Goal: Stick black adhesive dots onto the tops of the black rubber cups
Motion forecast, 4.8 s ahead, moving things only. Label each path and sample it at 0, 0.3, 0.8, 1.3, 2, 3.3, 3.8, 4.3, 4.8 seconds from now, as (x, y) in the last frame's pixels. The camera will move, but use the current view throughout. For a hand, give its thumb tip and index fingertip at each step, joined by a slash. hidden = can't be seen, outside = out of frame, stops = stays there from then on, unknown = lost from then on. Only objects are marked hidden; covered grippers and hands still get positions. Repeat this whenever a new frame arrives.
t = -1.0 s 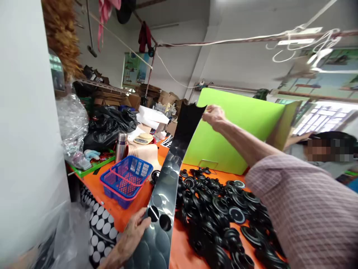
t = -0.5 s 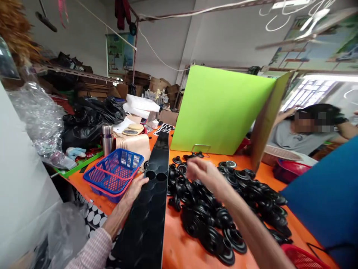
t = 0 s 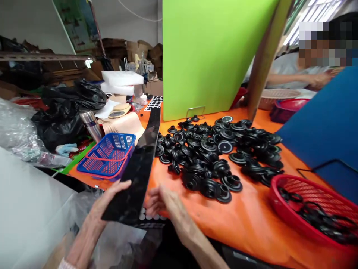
long black adhesive dot sheet: (143, 157) (145, 159) (152, 156) (156, 157) (155, 157) (150, 157) stops
black rubber cup: hidden hidden hidden hidden hidden (175, 193) (178, 208) (179, 212) (179, 214)
black adhesive dot: hidden hidden hidden hidden hidden (206, 212) (196, 217) (186, 216) (181, 216)
left hand: (132, 178)/(134, 174) (138, 180)/(140, 174) (141, 214)/(144, 201) (142, 228)/(146, 220) (142, 232)/(147, 227) (174, 190)/(179, 193) (183, 216)/(181, 200) (183, 221)/(181, 202) (182, 225)/(180, 202)

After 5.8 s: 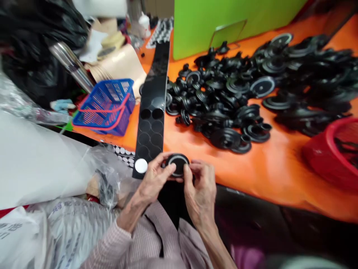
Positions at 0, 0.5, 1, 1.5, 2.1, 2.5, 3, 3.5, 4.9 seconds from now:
long black adhesive dot sheet: (152, 109) (152, 109) (158, 111) (160, 108) (151, 111) stops
black rubber cup: (177, 165) (121, 109) (120, 116) stops
black adhesive dot: (177, 166) (109, 104) hidden hidden hidden hidden hidden hidden hidden
black rubber cup: hidden hidden hidden hidden hidden (185, 122) (177, 143) (164, 145) (160, 155)
black adhesive dot: hidden hidden hidden hidden (171, 155) (194, 158) (193, 136) hidden (156, 155)
left hand: (181, 167)/(179, 158) (106, 96)/(106, 91) (134, 159)/(132, 156) (150, 162)/(154, 156) (173, 150)/(168, 157) (191, 117)/(183, 118) (180, 141)/(177, 141) (161, 146)/(158, 141) (154, 161)/(155, 145)
right hand: (189, 169)/(192, 170) (153, 146)/(160, 141) (159, 141)/(163, 144) (158, 169)/(158, 163) (177, 156)/(175, 153) (206, 158)/(203, 160) (198, 139)/(199, 138) unknown

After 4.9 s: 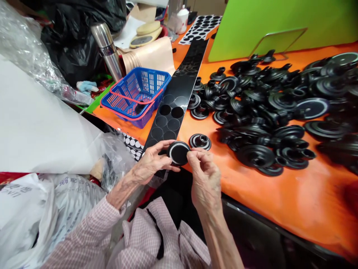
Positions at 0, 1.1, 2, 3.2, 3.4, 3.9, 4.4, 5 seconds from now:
long black adhesive dot sheet: (172, 107) (172, 107) (181, 107) stops
black rubber cup: (178, 153) (170, 153) (139, 96) stops
black adhesive dot: (179, 154) (168, 153) hidden hidden hidden hidden hidden hidden
black rubber cup: (200, 142) (200, 142) (200, 142) (208, 144) (203, 141) (188, 148) (187, 151) (181, 151)
black adhesive dot: hidden hidden hidden (232, 161) (231, 161) (198, 153) (188, 152) (182, 151)
left hand: (176, 159)/(178, 143) (167, 155)/(167, 146) (155, 151)/(158, 150) (212, 144)/(217, 138) (208, 133)/(207, 131) (189, 153)/(194, 137) (185, 156)/(190, 140) (183, 149)/(183, 140)
right hand: (190, 152)/(186, 158) (176, 154)/(179, 155) (158, 153)/(160, 145) (244, 162)/(240, 165) (242, 165)/(242, 162) (209, 152)/(204, 157) (198, 151)/(195, 156) (193, 153)/(192, 157)

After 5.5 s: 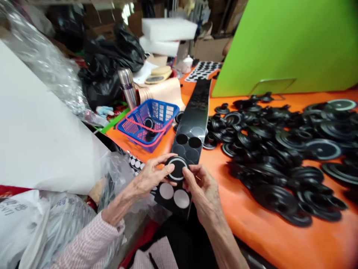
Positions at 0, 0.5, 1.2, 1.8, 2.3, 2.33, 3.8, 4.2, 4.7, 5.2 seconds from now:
black rubber cup: (176, 169) (153, 121) hidden hidden hidden hidden hidden hidden hidden hidden
black rubber cup: hidden hidden hidden hidden (220, 133) (220, 131) (202, 185) (199, 185) (194, 183) (165, 120)
black adhesive dot: hidden hidden hidden (186, 183) (234, 186) (234, 188) (202, 186) (199, 186) (194, 184) (165, 119)
left hand: (178, 160)/(179, 151) (169, 179)/(163, 179) (180, 185)/(181, 171) (189, 176)/(181, 180) (229, 141)/(225, 134) (229, 141)/(226, 133) (200, 193)/(206, 176) (201, 186)/(206, 176) (198, 183)/(197, 173) (163, 125)/(160, 116)
right hand: (181, 162)/(183, 168) (186, 177)/(185, 172) (185, 188)/(188, 181) (191, 191)/(187, 181) (249, 193)/(240, 195) (249, 196)/(240, 197) (215, 188)/(210, 192) (212, 188)/(208, 192) (205, 187)/(203, 190) (179, 121)/(180, 128)

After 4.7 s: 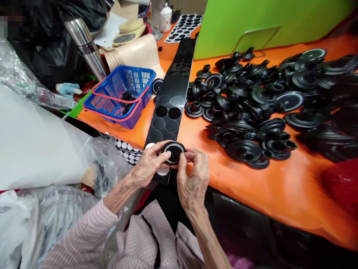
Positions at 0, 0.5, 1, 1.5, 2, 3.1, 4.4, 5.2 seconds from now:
black rubber cup: (173, 152) (128, 84) hidden hidden hidden hidden hidden hidden
black adhesive dot: (173, 153) (128, 82) hidden hidden hidden hidden hidden hidden
black rubber cup: hidden hidden hidden hidden hidden (200, 118) (186, 151) (184, 152)
black adhesive dot: hidden hidden hidden (162, 140) (177, 136) (229, 131) (191, 154) (183, 153)
left hand: (175, 151)/(176, 143) (124, 89)/(126, 82) (155, 141)/(152, 143) (159, 144)/(159, 145) (157, 141)/(152, 140) (204, 124)/(201, 113) (185, 158)/(187, 140) (182, 158)/(184, 142)
right hand: (183, 154)/(182, 157) (141, 80)/(148, 92) (162, 152)/(159, 143) (158, 140)/(161, 134) (182, 140)/(175, 135) (237, 137)/(228, 136) (205, 154)/(199, 160) (195, 153)/(191, 158)

